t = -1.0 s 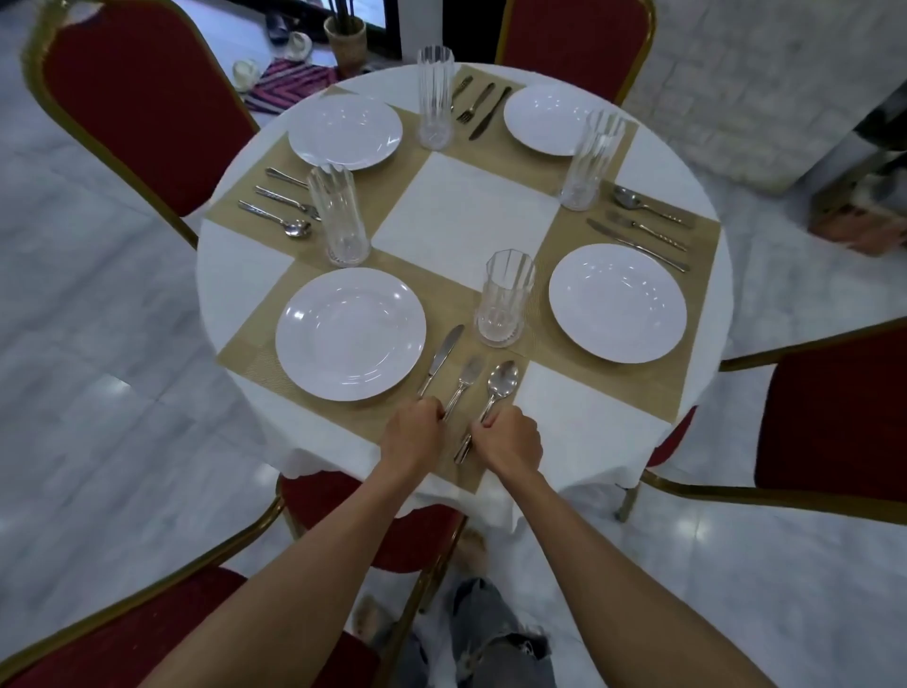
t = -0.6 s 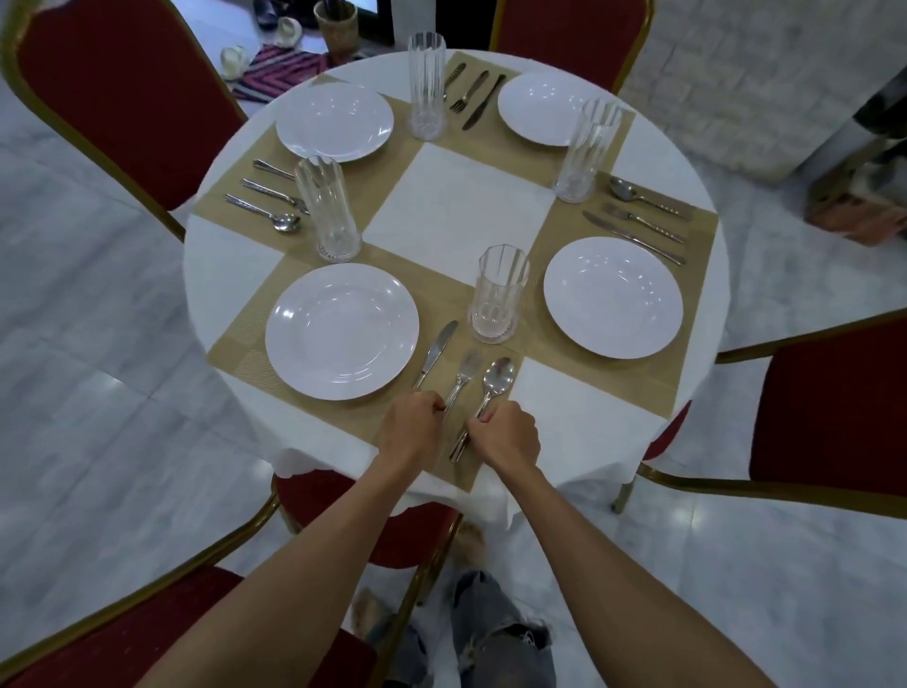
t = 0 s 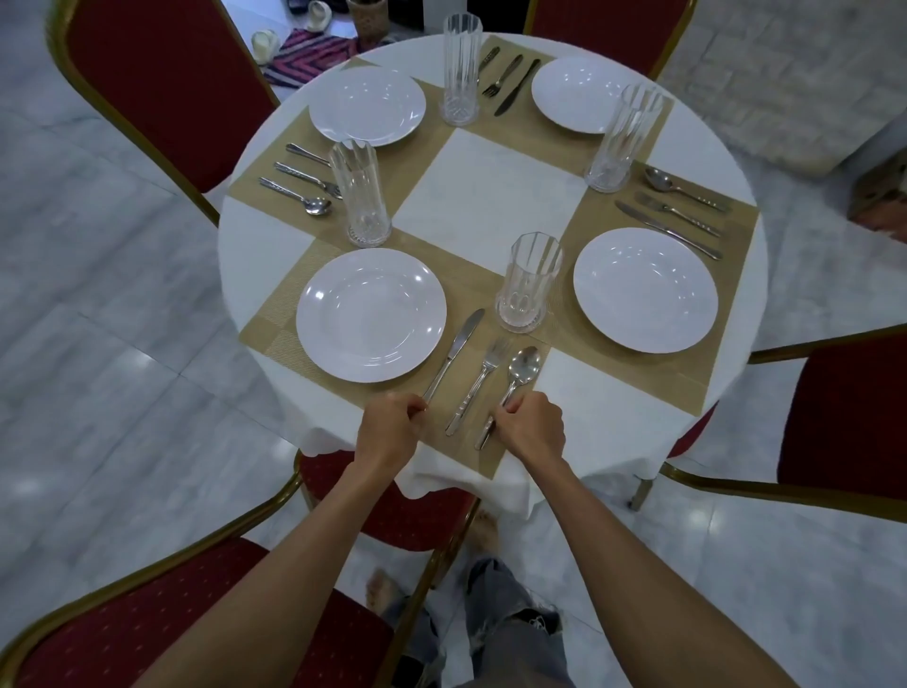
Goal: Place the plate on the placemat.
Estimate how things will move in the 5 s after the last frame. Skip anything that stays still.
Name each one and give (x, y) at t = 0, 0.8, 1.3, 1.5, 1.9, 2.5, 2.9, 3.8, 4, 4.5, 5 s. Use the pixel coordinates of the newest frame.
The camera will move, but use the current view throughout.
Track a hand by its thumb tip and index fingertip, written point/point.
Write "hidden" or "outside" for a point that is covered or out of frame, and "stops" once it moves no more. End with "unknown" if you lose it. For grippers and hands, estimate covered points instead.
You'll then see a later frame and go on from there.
left hand: (420, 413)/(427, 406) (456, 419)/(450, 407) (455, 420)/(456, 407) (455, 422)/(458, 408) (444, 426)/(436, 406) (305, 478)/(312, 464) (216, 533)/(223, 516) outside outside/(8, 401) (136, 295)/(159, 295) (252, 270)/(268, 277)
right hand: (502, 412)/(505, 427) (499, 409)/(503, 421) (492, 416)/(498, 420) (492, 420)/(497, 423) (488, 423)/(492, 426) (390, 465)/(391, 473) (292, 509)/(292, 510) outside (55, 390)/(56, 400) (228, 326)/(223, 331) (310, 340)/(335, 353)

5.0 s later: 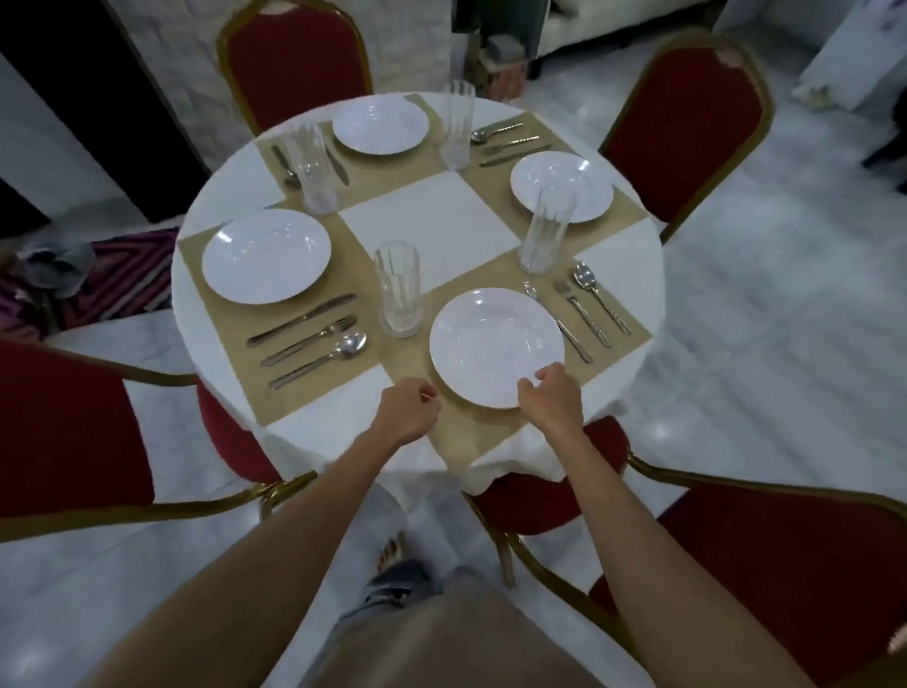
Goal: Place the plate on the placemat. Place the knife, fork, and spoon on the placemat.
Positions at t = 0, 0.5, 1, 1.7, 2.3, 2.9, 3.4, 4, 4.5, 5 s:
left hand: (434, 400)/(437, 398) (441, 372)/(445, 365) (452, 377)/(452, 369) (263, 339)/(282, 340) (276, 350)/(282, 346) (258, 329)/(265, 329) (250, 334)/(260, 336) (272, 345)/(272, 344) stops
right hand: (526, 384)/(536, 377) (546, 382)/(551, 368) (551, 380)/(568, 369) (330, 360)/(319, 356) (303, 364)/(294, 364) (307, 354)/(302, 343) (305, 338)/(295, 331) (301, 329)/(295, 338) stops

